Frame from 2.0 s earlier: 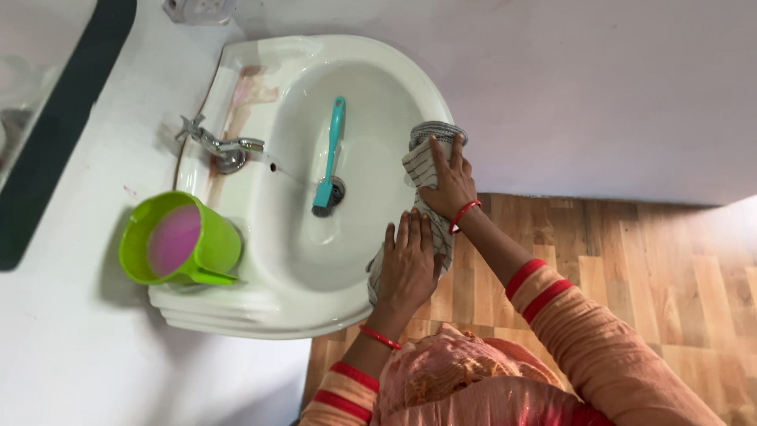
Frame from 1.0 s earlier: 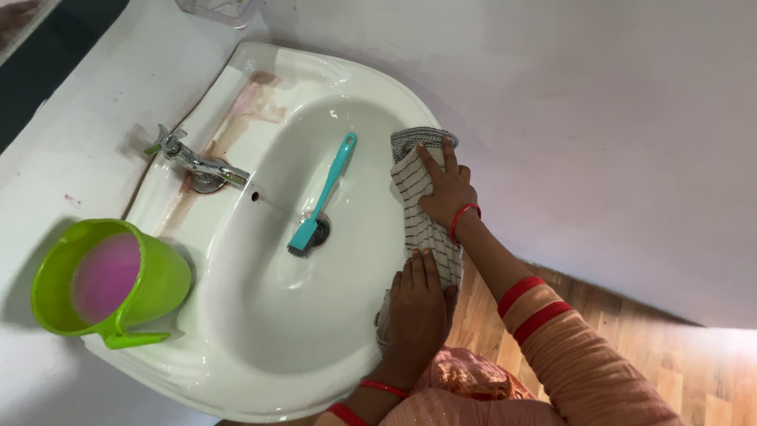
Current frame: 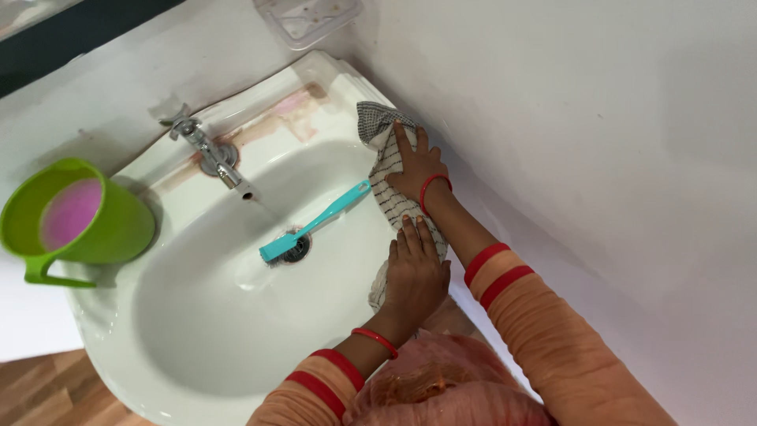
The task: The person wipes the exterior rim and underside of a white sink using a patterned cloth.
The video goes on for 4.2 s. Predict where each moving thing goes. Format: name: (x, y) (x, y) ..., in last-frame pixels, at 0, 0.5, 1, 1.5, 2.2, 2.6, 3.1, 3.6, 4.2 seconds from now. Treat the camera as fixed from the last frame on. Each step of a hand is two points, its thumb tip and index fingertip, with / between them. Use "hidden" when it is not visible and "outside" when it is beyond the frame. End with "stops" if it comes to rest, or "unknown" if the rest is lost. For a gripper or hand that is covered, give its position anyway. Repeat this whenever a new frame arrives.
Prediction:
grey and white striped cloth: (395, 199) (394, 160) (402, 172) (407, 256) (392, 284) (420, 236) (417, 178) (392, 114) (388, 107)
left hand: (448, 264)/(418, 221) (468, 205)/(427, 167) (452, 232)/(434, 191) (414, 334)/(409, 278) (379, 352)/(365, 306) (440, 307)/(421, 258) (474, 225)/(441, 191) (489, 168)/(437, 122) (473, 157)/(438, 108)
right hand: (388, 184)/(398, 121) (379, 154)/(395, 89) (397, 168)/(421, 112) (413, 220)/(448, 185) (397, 246)/(413, 194) (411, 202)/(412, 152) (390, 167)/(391, 98) (362, 105)/(348, 52) (362, 100)/(354, 63)

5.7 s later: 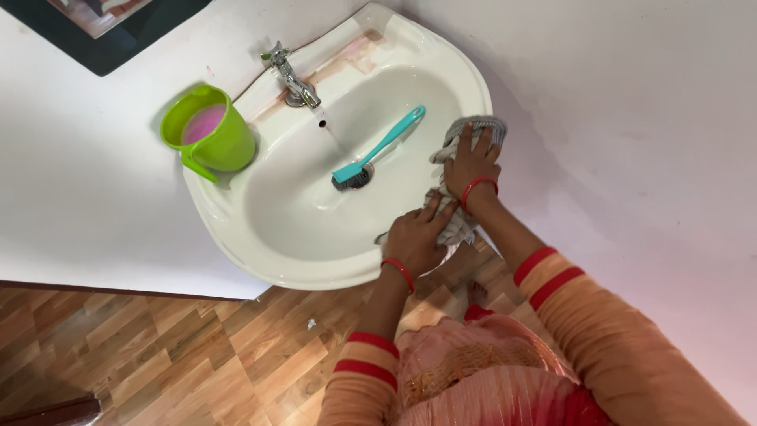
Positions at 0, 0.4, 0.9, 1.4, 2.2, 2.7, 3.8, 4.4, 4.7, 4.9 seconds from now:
grey and white striped cloth: (451, 189) (444, 221) (466, 186) (472, 156) (420, 224) (366, 249) (393, 240) (404, 246) (371, 253) (345, 252)
left hand: (442, 247)/(456, 201) (420, 264)/(430, 225) (470, 237)/(441, 192) (484, 191)/(453, 162) (410, 252)/(409, 238) (342, 268)/(341, 260) (391, 265)/(381, 248) (391, 278)/(383, 252) (348, 276)/(349, 252) (320, 265)/(327, 246)
right hand: (448, 163)/(471, 124) (447, 179)/(469, 139) (465, 138)/(479, 94) (487, 116)/(477, 103) (438, 237)/(429, 221) (374, 271)/(360, 253) (396, 240)/(402, 212) (416, 260)/(410, 247) (376, 269)/(375, 256) (341, 266)/(341, 253)

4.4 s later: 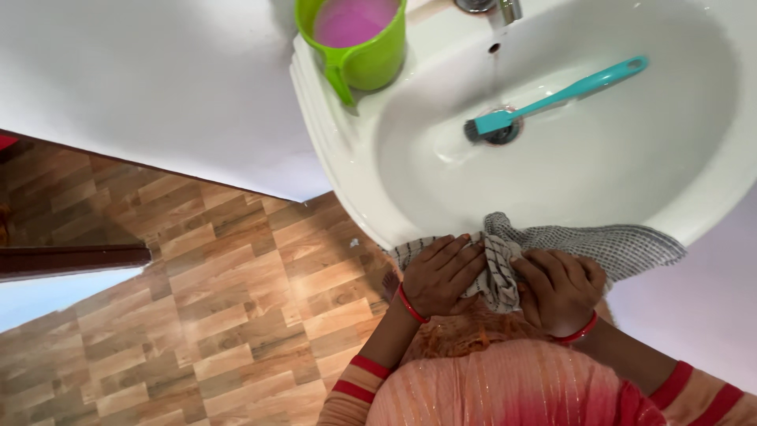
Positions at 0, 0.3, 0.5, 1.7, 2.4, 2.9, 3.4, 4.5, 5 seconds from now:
grey and white striped cloth: (511, 253) (466, 247) (435, 237) (474, 248) (409, 238) (370, 184) (344, 176) (492, 255) (538, 222)
left hand: (483, 286)/(484, 253) (430, 265)/(439, 238) (399, 242)/(413, 222) (444, 272)/(453, 252) (360, 245)/(380, 239) (321, 168)/(331, 153) (308, 166)/(317, 135) (463, 291)/(500, 258) (518, 268)/(538, 225)
right hand: (520, 274)/(518, 257) (466, 267)/(470, 252) (426, 252)/(431, 238) (478, 265)/(481, 257) (386, 255)/(399, 246) (331, 198)/(333, 167) (306, 195)/(315, 165) (510, 273)/(553, 261) (555, 229)/(609, 227)

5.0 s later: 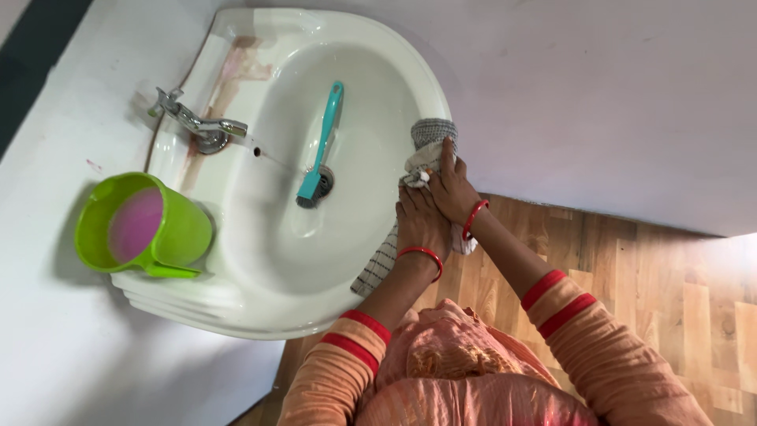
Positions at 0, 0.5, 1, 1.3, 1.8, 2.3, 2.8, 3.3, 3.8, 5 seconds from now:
grey and white striped cloth: (419, 180) (422, 159) (418, 133) (416, 109) (382, 67) (380, 58) (420, 145) (396, 260) (396, 261) (397, 282)
left hand: (442, 216)/(419, 181) (457, 194)/(427, 164) (459, 177)/(431, 142) (473, 149)/(436, 120) (439, 86)/(394, 73) (423, 54)/(382, 30) (453, 116)/(429, 79) (459, 221)/(456, 195) (451, 230)/(458, 203) (451, 249)/(462, 209)
right hand: (431, 172)/(454, 139) (431, 152)/(453, 115) (430, 133)/(434, 96) (429, 111)/(428, 75) (394, 64)/(382, 34) (387, 35)/(368, 51) (447, 105)/(424, 95) (434, 246)/(422, 228) (428, 176)/(406, 181) (436, 219)/(407, 220)

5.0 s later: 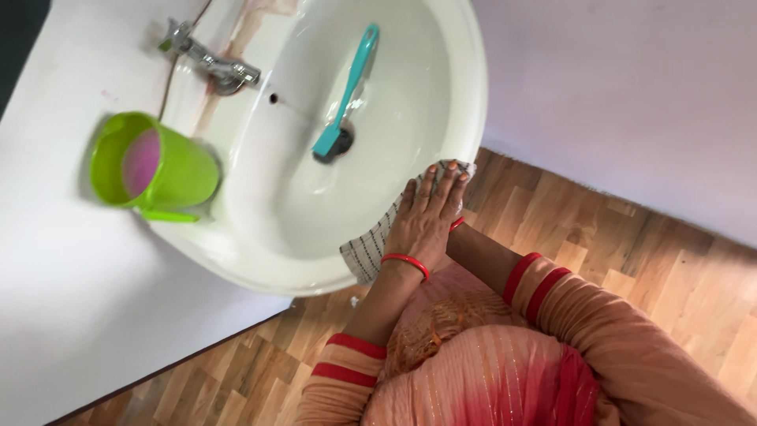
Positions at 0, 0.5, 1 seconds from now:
grey and white striped cloth: (384, 234) (350, 263) (402, 240)
left hand: (442, 213)/(462, 174) (364, 274)/(377, 255) (383, 268)/(357, 239)
right hand: (440, 179)/(411, 175) (391, 231)/(360, 230) (461, 203)/(443, 197)

